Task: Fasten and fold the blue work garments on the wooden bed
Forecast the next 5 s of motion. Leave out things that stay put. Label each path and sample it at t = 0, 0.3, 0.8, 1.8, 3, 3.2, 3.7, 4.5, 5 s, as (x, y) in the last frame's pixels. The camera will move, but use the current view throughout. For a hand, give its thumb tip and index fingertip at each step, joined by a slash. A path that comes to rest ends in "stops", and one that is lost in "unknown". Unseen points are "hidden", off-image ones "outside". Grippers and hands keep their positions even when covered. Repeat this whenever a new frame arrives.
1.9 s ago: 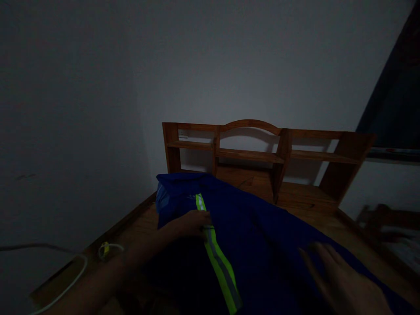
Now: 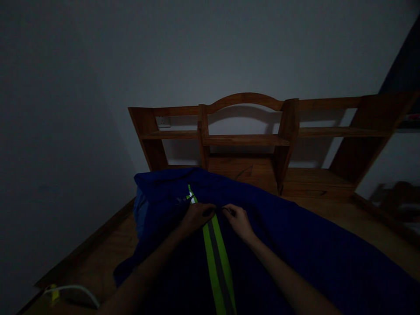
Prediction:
blue work coat with reflective stripe: (236, 249) (237, 251) (236, 252) (236, 252) (238, 250) (239, 247) (241, 241) (242, 246) (242, 247)
left hand: (213, 212)/(217, 208) (216, 218)/(221, 216) (219, 220)/(222, 218) (219, 218)/(226, 211) (201, 194)/(202, 193) (201, 193)/(204, 194) (244, 210)/(243, 211) (238, 211)/(237, 211) (236, 212)/(239, 208)
right hand: (225, 209)/(220, 209) (226, 209)/(222, 210) (225, 211)/(222, 212) (228, 211)/(226, 209) (232, 211)/(230, 199) (238, 217)/(236, 212) (243, 212)/(240, 213) (245, 208)/(243, 208) (244, 212)/(243, 210)

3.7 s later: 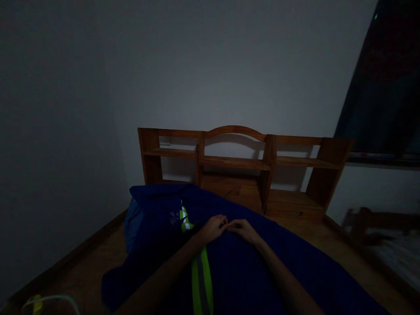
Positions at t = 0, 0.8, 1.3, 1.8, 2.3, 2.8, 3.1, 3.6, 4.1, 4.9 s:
right hand: (229, 228)/(227, 229) (231, 224)/(229, 224) (230, 227)/(230, 226) (233, 222)/(232, 225) (233, 222)/(232, 226) (233, 221)/(233, 224) (268, 209)/(273, 214) (238, 231)/(241, 234) (253, 230)/(257, 224) (267, 203)/(274, 187)

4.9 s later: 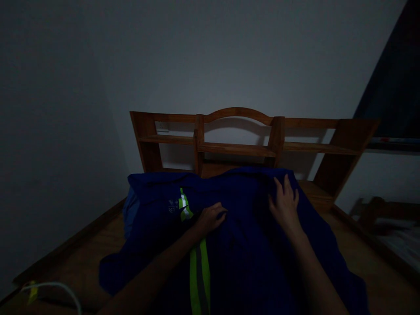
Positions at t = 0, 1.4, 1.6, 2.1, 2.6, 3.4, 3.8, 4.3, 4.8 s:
blue work coat with reflective stripe: (227, 245) (227, 249) (227, 245) (227, 240) (232, 246) (231, 251) stops
left hand: (225, 216)/(229, 212) (218, 204)/(220, 202) (218, 203)/(220, 202) (218, 204)/(221, 201) (257, 221)/(254, 218) (251, 214)/(252, 214) stops
right hand: (272, 192)/(280, 176) (235, 212)/(237, 198) (239, 216)/(239, 201) (252, 220)/(249, 215) (263, 219)/(259, 216) (261, 211)/(259, 211) (261, 211)/(259, 211) (261, 211)/(259, 210) (262, 208)/(260, 207)

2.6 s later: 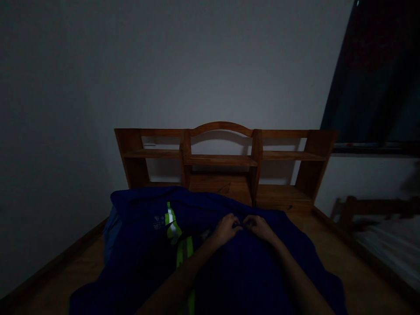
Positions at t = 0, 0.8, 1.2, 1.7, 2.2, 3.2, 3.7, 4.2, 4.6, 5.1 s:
left hand: (243, 229)/(240, 226) (237, 222)/(238, 222) (237, 224)/(239, 223) (237, 225)/(239, 224) (237, 223)/(240, 221) (237, 221)/(238, 221) (238, 223)/(239, 222) stops
right hand: (248, 226)/(245, 224) (246, 218)/(245, 218) (246, 219)/(245, 219) (246, 218)/(245, 218) (246, 216)/(245, 215) (245, 215)/(245, 213) (245, 219)/(244, 215) (241, 220)/(243, 220) (241, 217)/(243, 221) (243, 216)/(243, 216)

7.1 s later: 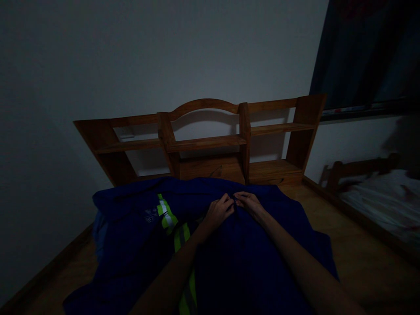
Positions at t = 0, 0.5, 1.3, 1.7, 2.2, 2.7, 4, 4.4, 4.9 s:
blue work coat with reflective stripe: (216, 247) (216, 246) (215, 240) (214, 244) (212, 231) (214, 229) (212, 237) stops
left hand: (232, 207)/(234, 205) (226, 197)/(225, 199) (231, 208)/(235, 206) (237, 219)/(237, 208) (263, 213)/(265, 211) (258, 206)/(266, 204) (257, 209)/(260, 206) stops
right hand: (235, 195)/(235, 195) (232, 201)/(230, 193) (269, 204)/(256, 189) (267, 191)/(267, 176) (275, 195)/(271, 193) (268, 207)/(263, 207) (266, 207)/(263, 207) stops

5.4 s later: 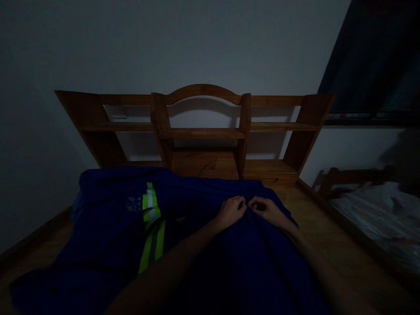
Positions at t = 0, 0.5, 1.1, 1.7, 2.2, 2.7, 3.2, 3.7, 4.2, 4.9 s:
left hand: (245, 204)/(246, 207) (245, 203)/(247, 206) (246, 206)/(247, 208) (246, 205)/(248, 208) (239, 196)/(241, 199) (235, 190)/(237, 183) (253, 200)/(251, 205) (254, 202)/(251, 205) (256, 203)/(257, 205) (256, 204)/(254, 207)
right hand: (254, 209)/(250, 208) (252, 209)/(250, 207) (250, 208)/(249, 209) (252, 205)/(251, 208) (277, 195)/(280, 200) (267, 200)/(263, 197) (261, 203)/(256, 197) (262, 204)/(258, 202) (262, 200)/(264, 203) (264, 198)/(262, 201)

